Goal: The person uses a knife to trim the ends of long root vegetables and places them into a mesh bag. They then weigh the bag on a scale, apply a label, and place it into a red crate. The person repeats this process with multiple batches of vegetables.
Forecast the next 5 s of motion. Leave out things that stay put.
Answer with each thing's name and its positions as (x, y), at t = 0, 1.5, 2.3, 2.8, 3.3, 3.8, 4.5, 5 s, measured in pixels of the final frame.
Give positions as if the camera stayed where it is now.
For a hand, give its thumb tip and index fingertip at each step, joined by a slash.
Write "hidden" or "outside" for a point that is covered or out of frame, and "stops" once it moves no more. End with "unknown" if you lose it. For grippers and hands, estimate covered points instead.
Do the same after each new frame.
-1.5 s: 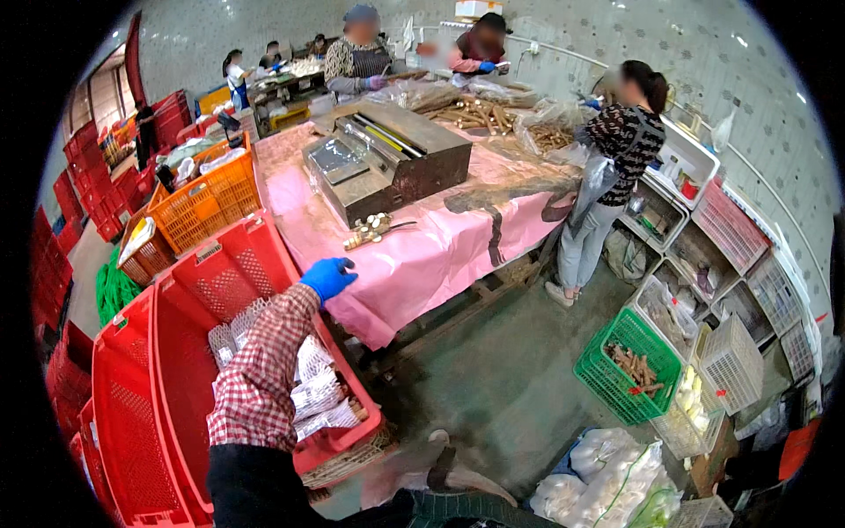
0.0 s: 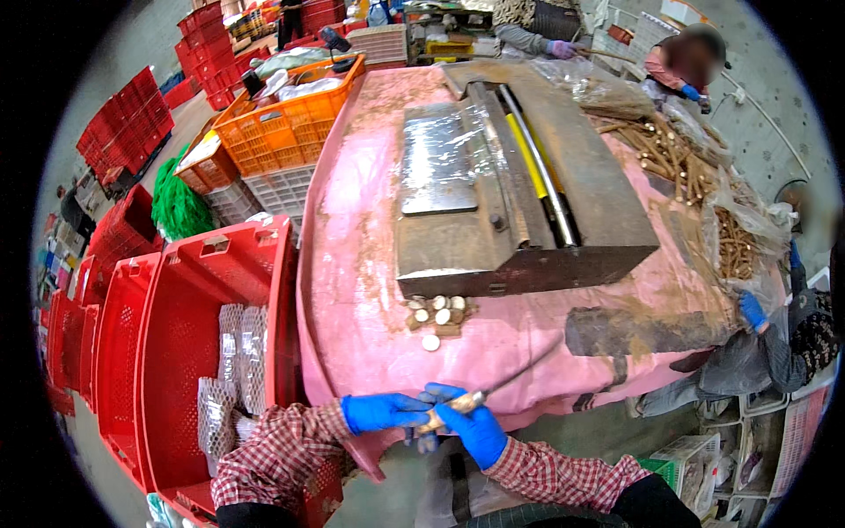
curved knife with pale handle: (481, 395) (577, 174) stops
handful of yam end pieces: (437, 314) (447, 314) (452, 343) (452, 349) (463, 331) (508, 325) (515, 320) (522, 324)
left hand: (429, 419)/(444, 422) (425, 314)/(416, 302) (441, 329)/(441, 310) (450, 384)/(415, 327) (476, 349)/(464, 312) (508, 337)/(499, 306) (524, 342)/(513, 289) (446, 338)/(431, 307)
right hand: (439, 414)/(435, 388) (466, 320)/(470, 296) (457, 322)/(453, 311) (490, 318)/(483, 308) (473, 318)/(466, 309) (510, 312)/(500, 305) (522, 307)/(511, 300) (536, 305)/(532, 300)

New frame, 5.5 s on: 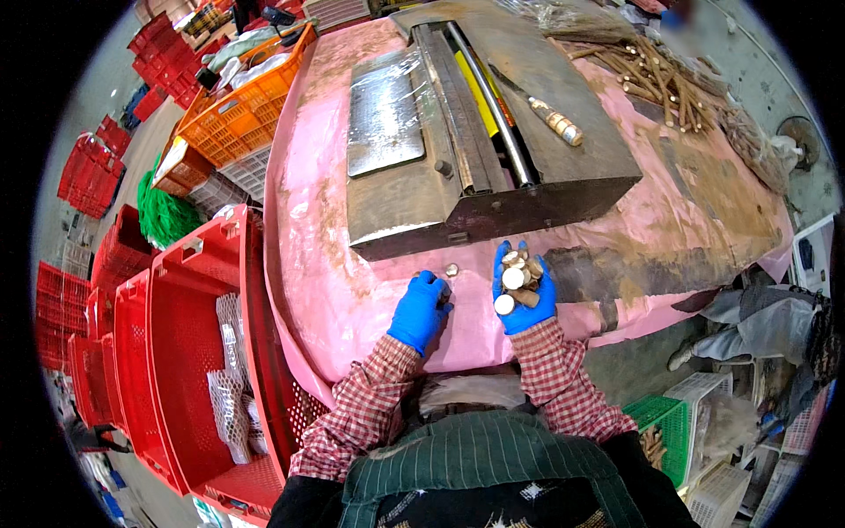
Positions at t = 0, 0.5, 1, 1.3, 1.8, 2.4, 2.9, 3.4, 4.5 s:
handful of yam end pieces: (518, 279) (514, 280) (507, 277) (495, 278) (462, 276) (612, 349) (656, 420) (651, 470) (671, 423)
small yam offcut: (452, 269) (441, 256) (444, 275) (443, 289) hidden hidden hidden hidden hidden
left hand: (452, 306)/(445, 292) (454, 274)/(453, 266) (449, 277)/(447, 270) (432, 280)/(438, 270) (485, 261)/(512, 250) (697, 418)/(703, 411) (729, 460)/(730, 461) (730, 478)/(728, 480) (732, 412)/(723, 420)
right hand: (537, 255)/(529, 250) (538, 257)/(525, 250) (535, 255)/(523, 250) (527, 254)/(511, 243) (548, 266)/(536, 260) (700, 412)/(702, 411) (716, 465)/(722, 458) (713, 493)/(718, 485) (721, 440)/(716, 435)

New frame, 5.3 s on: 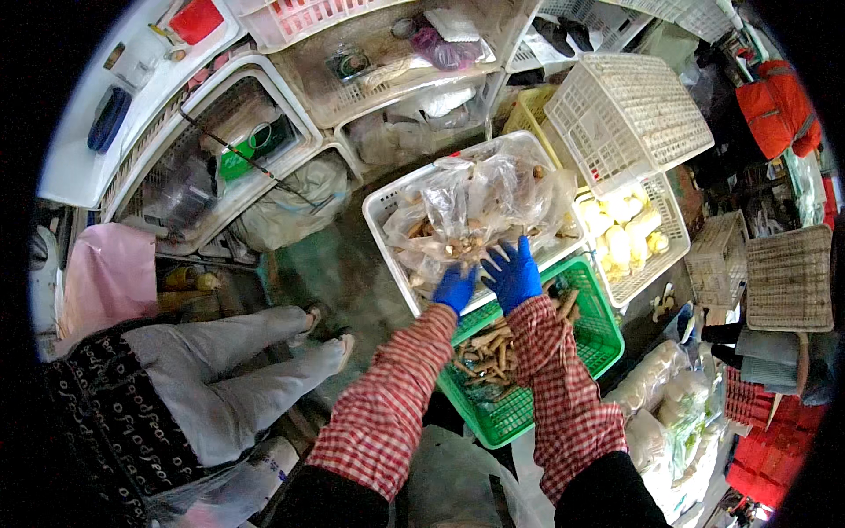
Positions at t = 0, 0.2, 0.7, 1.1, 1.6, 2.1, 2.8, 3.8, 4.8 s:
clear plastic bag of yams: hidden hidden hidden outside outside outside outside outside (136, 492)
left hand: (480, 266)/(468, 254) (465, 252)/(469, 250) (399, 464)/(395, 460) outside outside outside outside outside (147, 505)/(146, 503)
right hand: (524, 236)/(496, 238) (478, 260)/(474, 249) (570, 423)/(566, 420) (585, 445)/(585, 438) (477, 445)/(479, 432) outside outside outside outside

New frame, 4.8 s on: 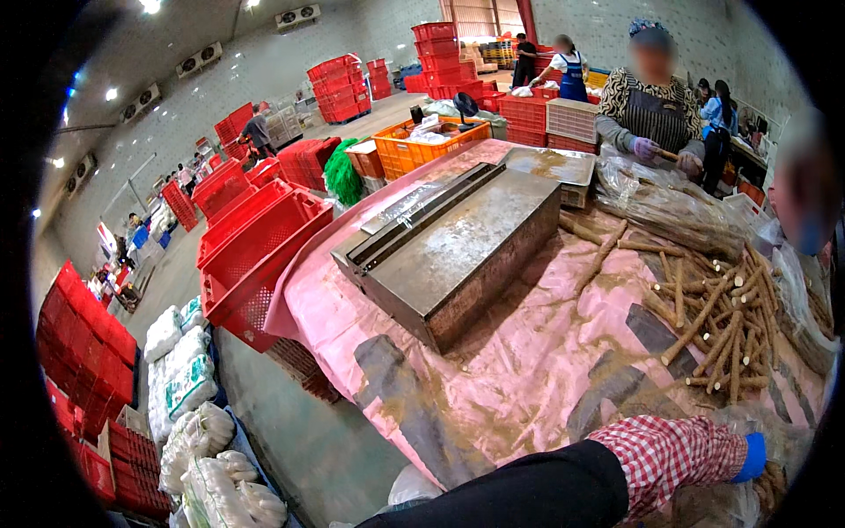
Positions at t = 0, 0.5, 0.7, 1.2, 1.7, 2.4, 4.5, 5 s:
curved knife with pale handle: outside outside outside (709, 485) (735, 468) outside (630, 489) (656, 475)
clear plastic bag of yams: (753, 469) (749, 497) (756, 495) (765, 484) (768, 472) (734, 467) stops
left hand: (741, 473)/(743, 469) (733, 457)/(739, 457) (740, 431)/(742, 426) (743, 427)/(744, 422) (728, 394)/(734, 395) (665, 357)/(677, 356) (522, 486)/(531, 476) (531, 494)/(523, 489)
right hand: (632, 520)/(641, 513) outside/(618, 521) outside (700, 496)/(692, 492) (724, 473)/(738, 472) (608, 527)/outside (610, 477)/(620, 472) (616, 472)/(618, 472)

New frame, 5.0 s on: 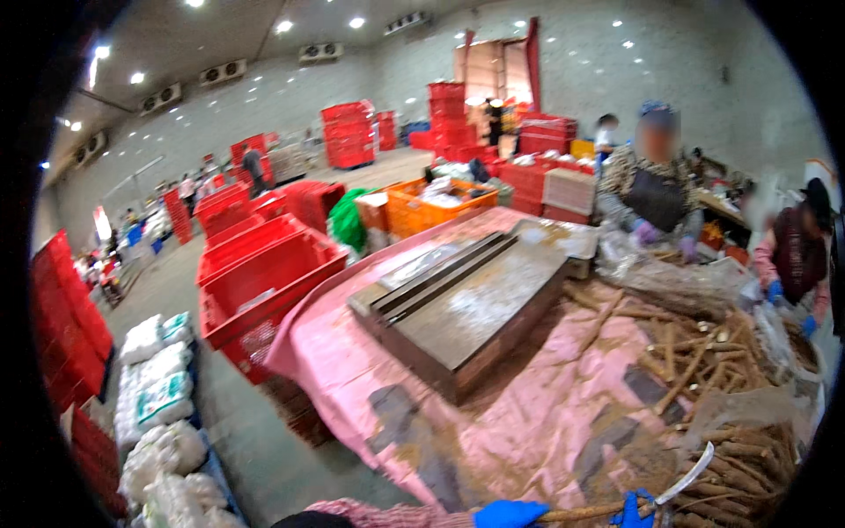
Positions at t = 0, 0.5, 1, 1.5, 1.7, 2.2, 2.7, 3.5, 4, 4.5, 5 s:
curved knife with pale handle: (660, 499) (647, 506) (665, 492) (666, 484) (666, 488) (656, 491) (651, 490) (657, 489) (659, 486) (611, 521) (598, 514)
long brown yam: (588, 512) (599, 514) (595, 506) (611, 492) (611, 495) (612, 495) (604, 493) (591, 507) (592, 500) (593, 486) (600, 496)
left hand: (547, 527)/(537, 525) (577, 524)/(567, 525) (533, 522)/(527, 521) (559, 513)/(567, 494) (557, 512)/(563, 499) (579, 497)/(583, 495) (578, 505)/(584, 496) (565, 482)/(576, 459) (555, 512)/(566, 499) (554, 510)/(565, 497) (559, 515)/(568, 501)
right hand: (624, 500)/(625, 501) (610, 507)/(619, 500) (643, 488)/(643, 485) (636, 485)/(650, 470) (640, 489)/(653, 472) (621, 495)/(637, 478) (624, 492)/(631, 483) (629, 493)/(633, 482) (637, 486)/(637, 479) (602, 525)/(612, 515) outside/(612, 518)

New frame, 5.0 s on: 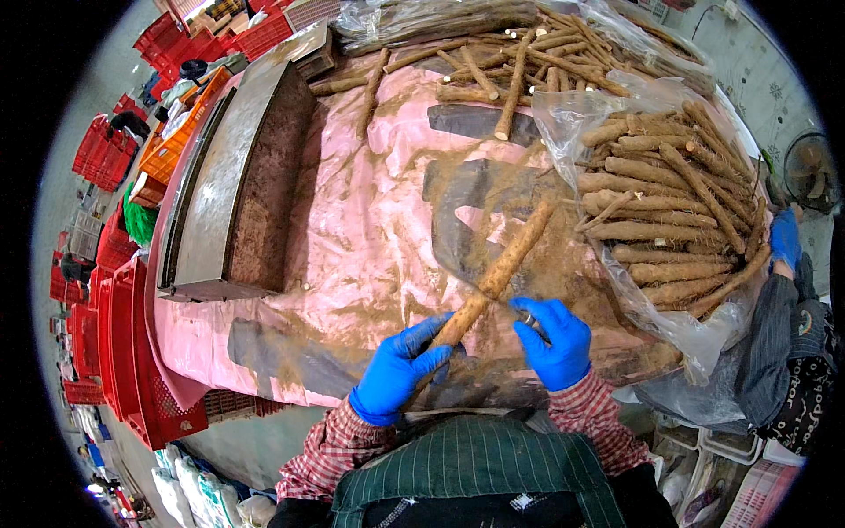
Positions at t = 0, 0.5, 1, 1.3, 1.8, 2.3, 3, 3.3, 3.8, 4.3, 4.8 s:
curved knife with pale handle: (508, 308) (526, 292) (500, 309) (541, 285) (533, 285) (497, 300) (515, 271) (539, 274) (551, 278) (550, 293) (555, 251)
long brown yam: (481, 296) (441, 303) (466, 325) (394, 282) (443, 298) (438, 300) (449, 295) (442, 225) (456, 112) stops
long brown yam: hidden hidden hidden hidden hidden hidden hidden hidden (623, 144) (555, 162) (477, 294)
left hand: (447, 353)/(451, 321) (443, 321)/(444, 283) (463, 348)/(468, 311) (404, 289)/(408, 253) (452, 301)/(464, 290) (443, 298)/(464, 289) (443, 286)/(465, 294) (450, 224)/(458, 233) (578, 163)/(578, 134) (496, 184)/(500, 192) (418, 361)/(433, 359)
right hand: (525, 326)/(530, 303) (535, 319)/(537, 299) (523, 332)/(526, 302) (538, 310)/(539, 296) (524, 315)/(518, 302) (505, 334)/(516, 307) (526, 307)/(526, 276) (541, 308)/(539, 280) (558, 311)/(554, 290) (546, 311)/(539, 316) (538, 262)/(534, 247)

